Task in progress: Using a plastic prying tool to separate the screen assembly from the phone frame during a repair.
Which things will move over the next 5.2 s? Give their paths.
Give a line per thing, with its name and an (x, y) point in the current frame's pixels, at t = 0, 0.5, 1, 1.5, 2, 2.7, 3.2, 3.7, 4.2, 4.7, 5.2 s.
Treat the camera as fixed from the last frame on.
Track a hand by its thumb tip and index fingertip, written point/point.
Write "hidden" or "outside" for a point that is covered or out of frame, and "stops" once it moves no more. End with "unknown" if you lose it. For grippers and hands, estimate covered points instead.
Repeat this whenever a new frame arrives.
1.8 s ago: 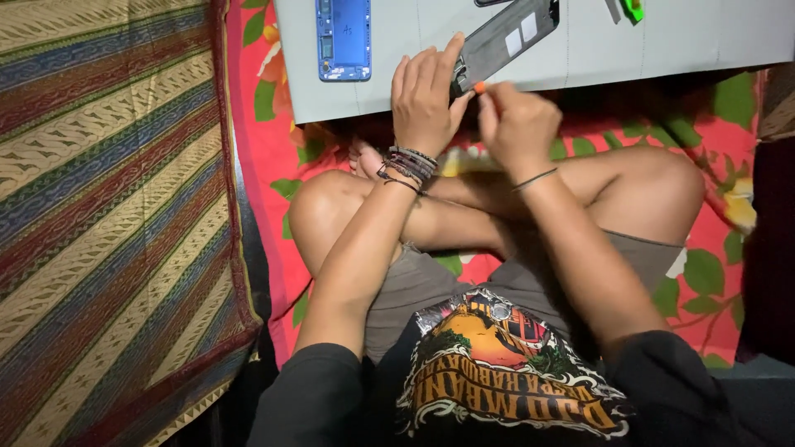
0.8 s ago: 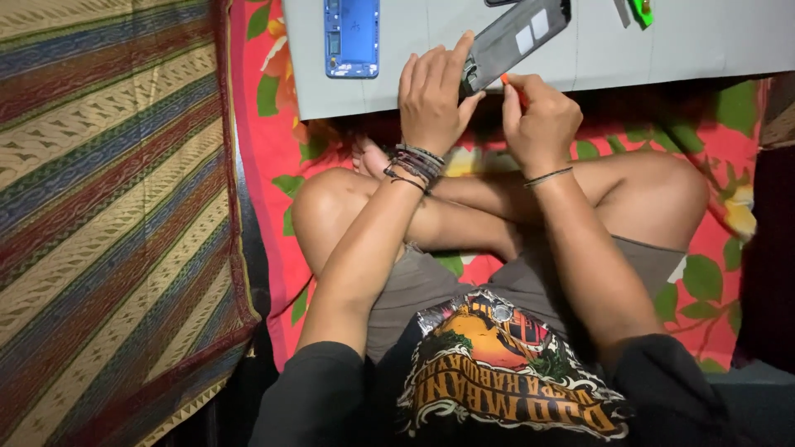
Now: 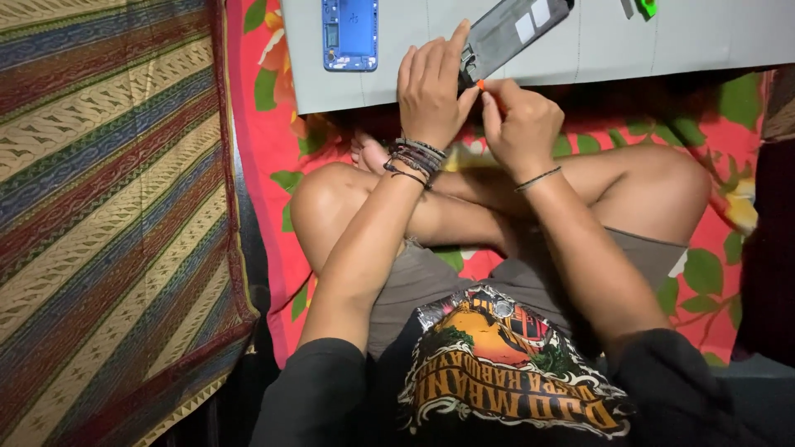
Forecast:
gray phone screen assembly: (512, 30) (504, 32) (507, 26) (509, 27) (504, 32) (505, 31) (500, 32) (495, 33) stops
orange plastic pry tool: (484, 87) (507, 67) (506, 71) (495, 83) (487, 87) (497, 76) (551, 61) (528, 54) (506, 66) (479, 79) (481, 85)
left hand: (471, 87)/(462, 24) (475, 86)/(460, 26) (478, 89)/(462, 30) (477, 88)/(461, 29) (473, 87)/(458, 29) (473, 85)/(459, 27) (471, 85)/(459, 26) (446, 84)/(453, 19) stops
right hand: (491, 94)/(489, 86) (513, 69)/(513, 68) (511, 76)/(512, 75) (501, 90)/(500, 81) (493, 95)/(493, 86) (503, 84)/(500, 75) (545, 55)/(545, 50) (523, 54)/(527, 45) (505, 71)/(506, 62) (480, 85)/(480, 78) (482, 87)/(480, 76)

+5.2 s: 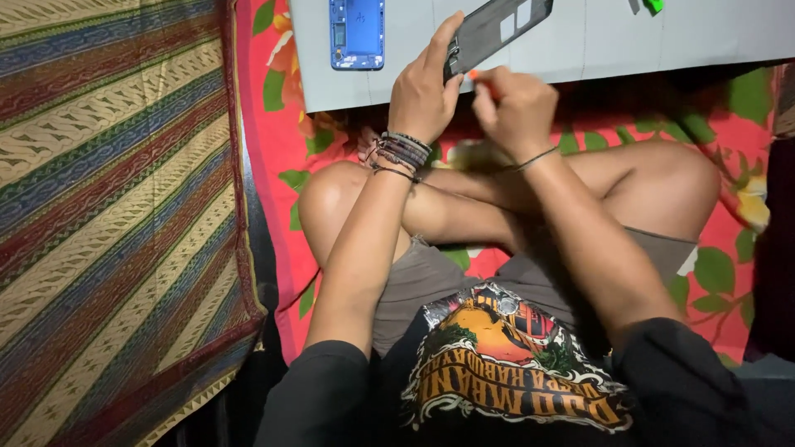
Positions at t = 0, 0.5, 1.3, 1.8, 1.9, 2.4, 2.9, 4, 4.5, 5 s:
orange plastic pry tool: (483, 83) (482, 80) (488, 69) (522, 50) (517, 52) (522, 55) (553, 31) (536, 39) (527, 45) (524, 36)
right hand: (484, 86)/(482, 75) (480, 81)/(480, 71) (491, 72)/(495, 70) (521, 51)/(525, 47) (516, 54)/(520, 50) (520, 54)/(524, 51) (553, 32)/(554, 29) (537, 39)/(539, 35) (525, 46)/(529, 40) (527, 39)/(534, 38)

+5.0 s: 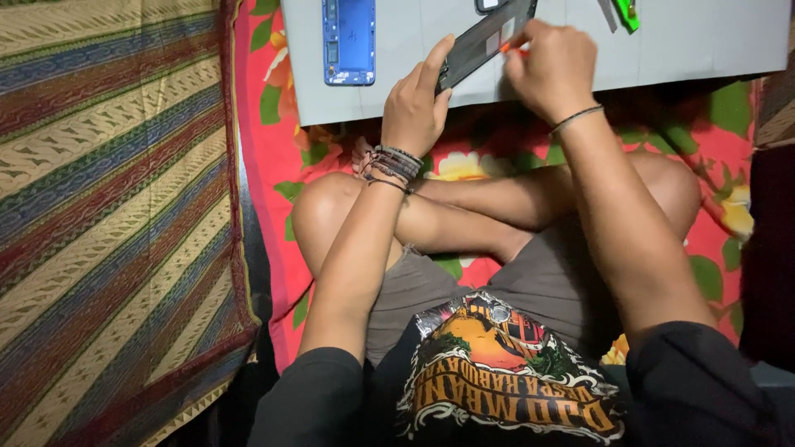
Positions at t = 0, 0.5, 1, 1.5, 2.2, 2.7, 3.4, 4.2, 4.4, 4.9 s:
orange plastic pry tool: (514, 50) (517, 48) (480, 75) (493, 62) (468, 80) (524, 48) (532, 46) (503, 65) (520, 54) (526, 54)
right hand: (517, 52)/(523, 51) (519, 53)/(524, 50) (480, 78)/(488, 73) (497, 66)/(501, 64) (473, 87)/(479, 79) (523, 50)/(526, 45) (531, 47)/(535, 40) (501, 69)/(504, 58) (520, 58)/(520, 49) (524, 57)/(527, 48)

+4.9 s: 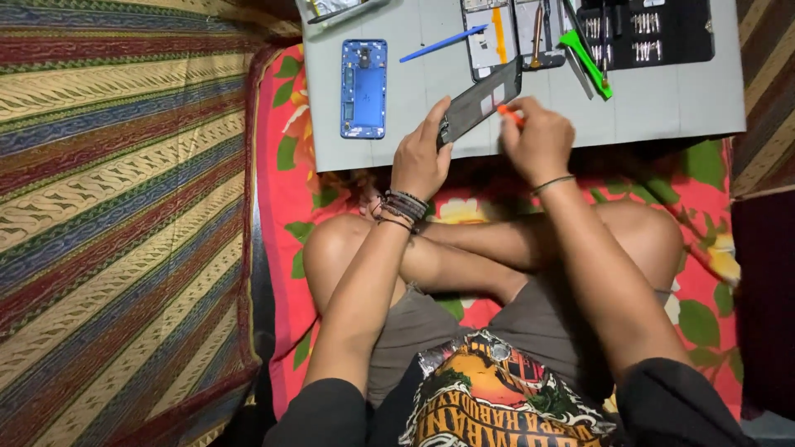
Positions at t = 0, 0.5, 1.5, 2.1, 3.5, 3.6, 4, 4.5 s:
orange plastic pry tool: (512, 117) (485, 129) (498, 122) (477, 138) (494, 117) (477, 129) (525, 107) (519, 119)
right hand: (510, 118)/(513, 112) (488, 135)/(488, 127) (499, 124)/(501, 118) (476, 142)/(482, 133) (498, 121)/(505, 117) (485, 134)/(487, 129) (517, 108)/(526, 106) (515, 121)/(514, 114)

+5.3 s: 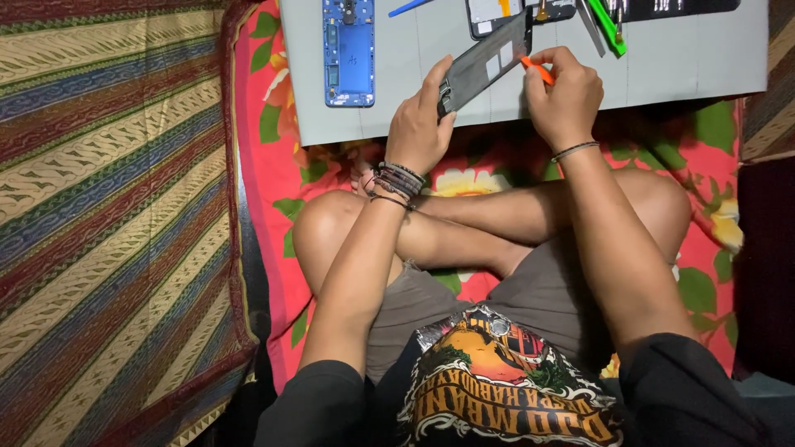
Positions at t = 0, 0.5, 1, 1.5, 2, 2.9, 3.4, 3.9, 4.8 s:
orange plastic pry tool: (538, 71) (528, 77) (526, 77) (548, 62) (538, 71) (491, 96) (472, 115) (470, 117) (551, 60)
right hand: (536, 71)/(537, 66) (524, 79)/(526, 72) (524, 78)/(525, 71) (547, 60)/(547, 54) (537, 72)/(537, 64) (490, 100)/(492, 89) (468, 116)/(473, 106) (469, 119)/(471, 109) (545, 57)/(548, 51)

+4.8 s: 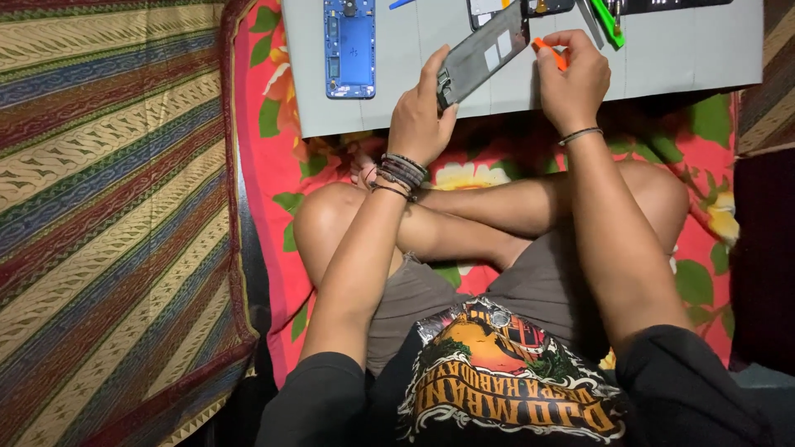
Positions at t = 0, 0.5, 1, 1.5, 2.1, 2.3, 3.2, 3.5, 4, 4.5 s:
gray phone screen assembly: (482, 56) (478, 62) (494, 60) (459, 103) (460, 95) (455, 91) (455, 103) (472, 116) (457, 100) (470, 113)
orange plastic pry tool: (551, 55) (552, 58) (526, 80) (498, 105) (505, 123) (506, 112) (495, 109) (494, 102) (510, 125) (501, 120)
left hand: (445, 109)/(441, 49) (452, 115)/(440, 53) (481, 116)/(453, 78) (448, 96)/(454, 107) (457, 101)/(457, 103) (448, 99)/(451, 101) (449, 113)/(448, 111) (466, 129)/(465, 121) (449, 111)/(445, 115) (467, 125)/(468, 120)
right hand: (546, 51)/(548, 46) (549, 55)/(547, 40) (514, 82)/(506, 104) (493, 111)/(494, 128) (504, 127)/(500, 115) (517, 129)/(505, 110) (506, 132)/(495, 119) (500, 127)/(494, 114) (511, 132)/(510, 116) (502, 126)/(503, 113)

